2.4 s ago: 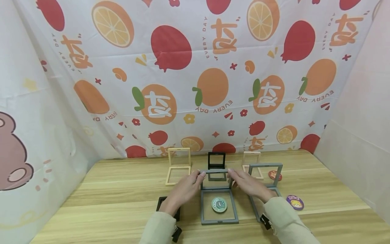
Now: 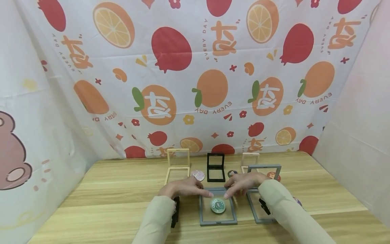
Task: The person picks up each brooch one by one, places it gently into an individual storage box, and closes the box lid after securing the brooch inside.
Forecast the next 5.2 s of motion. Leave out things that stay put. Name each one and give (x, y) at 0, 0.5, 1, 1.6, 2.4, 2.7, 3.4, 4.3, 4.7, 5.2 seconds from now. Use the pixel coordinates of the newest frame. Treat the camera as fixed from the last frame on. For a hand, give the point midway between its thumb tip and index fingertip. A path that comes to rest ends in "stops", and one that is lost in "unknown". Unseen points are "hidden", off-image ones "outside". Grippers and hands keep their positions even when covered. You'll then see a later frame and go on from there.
left hand: (197, 193) (197, 196) (197, 201) (198, 201) (197, 207) (198, 210) (198, 211) (198, 212) (207, 203) (220, 200)
right hand: (214, 192) (214, 193) (214, 195) (213, 199) (215, 208) (215, 211) (216, 212) (215, 212) (215, 206) (231, 197)

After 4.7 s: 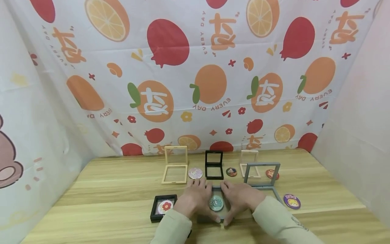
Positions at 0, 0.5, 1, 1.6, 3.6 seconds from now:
left hand: (205, 202) (218, 198) (229, 203) (238, 209) (240, 211)
right hand: (213, 205) (229, 196) (241, 194) unknown

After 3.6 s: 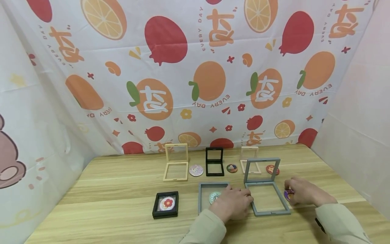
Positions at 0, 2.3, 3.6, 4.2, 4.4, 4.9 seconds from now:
round purple and yellow brooch: (289, 195) (282, 195) (269, 196) stops
left hand: (241, 207) (241, 207) (241, 207) (241, 208) (241, 208) (241, 193)
right hand: (280, 197) (272, 197) (259, 200) (255, 201) (255, 201) (261, 190)

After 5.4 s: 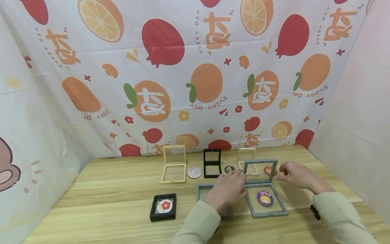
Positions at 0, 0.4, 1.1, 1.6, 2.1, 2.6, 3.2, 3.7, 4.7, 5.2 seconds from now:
gray hinged display box: (263, 189) (263, 189) (264, 189) (264, 189) (264, 190) (264, 194) (264, 198) stops
left hand: (236, 183) (234, 181) (233, 169) (235, 166) (238, 169) (242, 178) (242, 187) (241, 194) (240, 202) (240, 203)
right hand: (268, 176) (268, 166) (260, 160) (258, 163) (261, 168) (262, 176) (261, 186) (263, 192) (263, 196) (262, 197)

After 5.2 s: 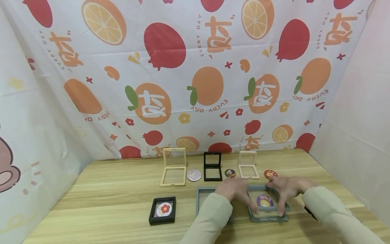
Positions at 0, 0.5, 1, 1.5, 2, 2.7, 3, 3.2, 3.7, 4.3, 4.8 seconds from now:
left hand: (241, 207) (242, 208) (242, 212) (243, 214) (243, 215) (245, 216) (247, 206) (242, 198) (216, 191) (199, 188) (190, 188)

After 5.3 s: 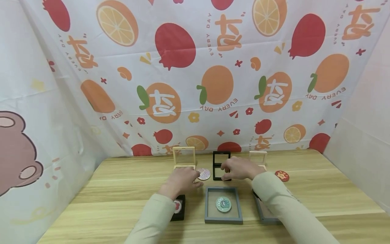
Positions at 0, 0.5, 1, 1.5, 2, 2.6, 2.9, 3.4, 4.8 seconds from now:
left hand: (189, 184) (179, 184) (173, 184) (168, 179) (165, 177) (167, 178) (165, 178) (163, 186) (164, 181)
right hand: (212, 176) (207, 176) (202, 177) (197, 179) (196, 176) (195, 176) (195, 176) (195, 175) (190, 175)

